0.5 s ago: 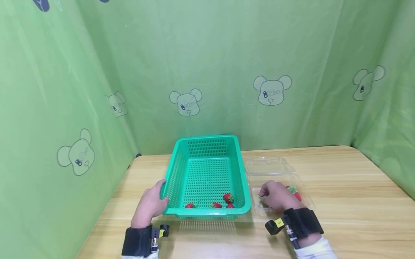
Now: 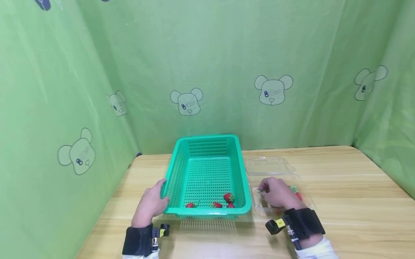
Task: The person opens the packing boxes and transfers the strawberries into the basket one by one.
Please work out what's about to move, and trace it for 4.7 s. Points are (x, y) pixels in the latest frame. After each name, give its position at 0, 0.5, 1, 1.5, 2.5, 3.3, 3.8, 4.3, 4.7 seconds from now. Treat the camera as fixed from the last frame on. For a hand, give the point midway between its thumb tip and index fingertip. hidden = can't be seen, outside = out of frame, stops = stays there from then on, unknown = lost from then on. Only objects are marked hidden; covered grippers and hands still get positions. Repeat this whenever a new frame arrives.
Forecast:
red strawberry with green leaves: (263, 193) (263, 188) (263, 185) (263, 185) (265, 181) (266, 179) (264, 178) (260, 179) (253, 181)
right hand: (269, 192) (268, 189) (268, 186) (266, 184) (268, 181) (268, 179) (267, 178) (262, 179) (255, 182)

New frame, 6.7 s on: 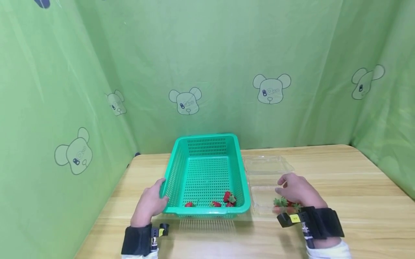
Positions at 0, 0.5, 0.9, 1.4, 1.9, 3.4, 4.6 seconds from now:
red strawberry with green leaves: hidden hidden (279, 201) (278, 200) (277, 196) (272, 185) (262, 178)
right hand: (286, 186) (288, 191) (285, 197) (284, 197) (284, 193) (276, 186) (266, 177)

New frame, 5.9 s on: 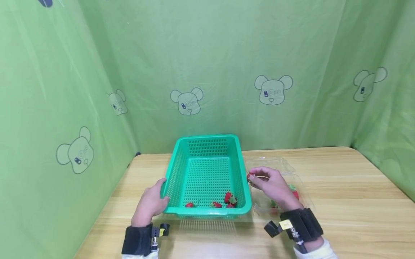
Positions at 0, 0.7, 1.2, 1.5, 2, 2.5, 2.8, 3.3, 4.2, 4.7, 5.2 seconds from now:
red strawberry with green leaves: (251, 178) (244, 178) (236, 182) (221, 198) stops
right hand: (258, 173) (251, 175) (244, 179) (244, 179) (251, 175) (264, 174) (277, 177) (284, 183) (279, 206) (277, 204) (276, 197)

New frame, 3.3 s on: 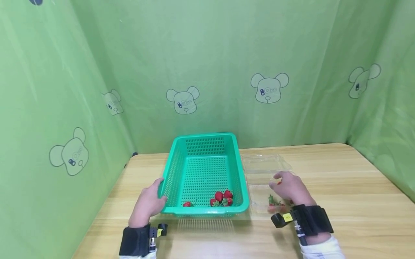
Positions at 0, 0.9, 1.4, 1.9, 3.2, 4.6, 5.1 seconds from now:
large leafy red strawberry: (274, 204) (271, 204) (270, 202) (271, 197) (267, 187) (258, 183) (250, 183)
right hand: (281, 180) (276, 204) (275, 202) (273, 195) (267, 184) (259, 176) (252, 176)

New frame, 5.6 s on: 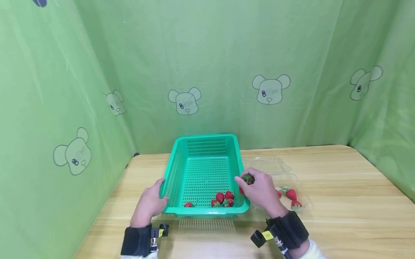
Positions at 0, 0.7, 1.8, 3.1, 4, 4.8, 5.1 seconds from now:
right hand: (247, 179) (243, 182) (257, 177) (273, 205) (275, 205) (272, 201) (271, 199)

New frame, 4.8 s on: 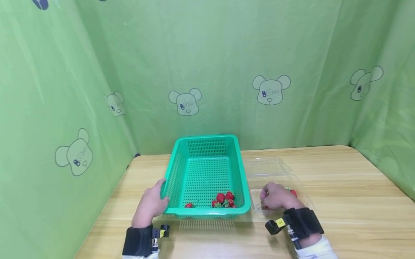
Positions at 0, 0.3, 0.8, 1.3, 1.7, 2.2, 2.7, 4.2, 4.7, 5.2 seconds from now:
small red strawberry with stem: (267, 207) (265, 205) (265, 202) (264, 199) (266, 194) (267, 187) (268, 181) (250, 178) (246, 179) (244, 179)
right hand: (272, 201) (271, 200) (270, 197) (269, 195) (271, 192) (270, 186) (269, 182) (255, 177) (251, 178) (250, 178)

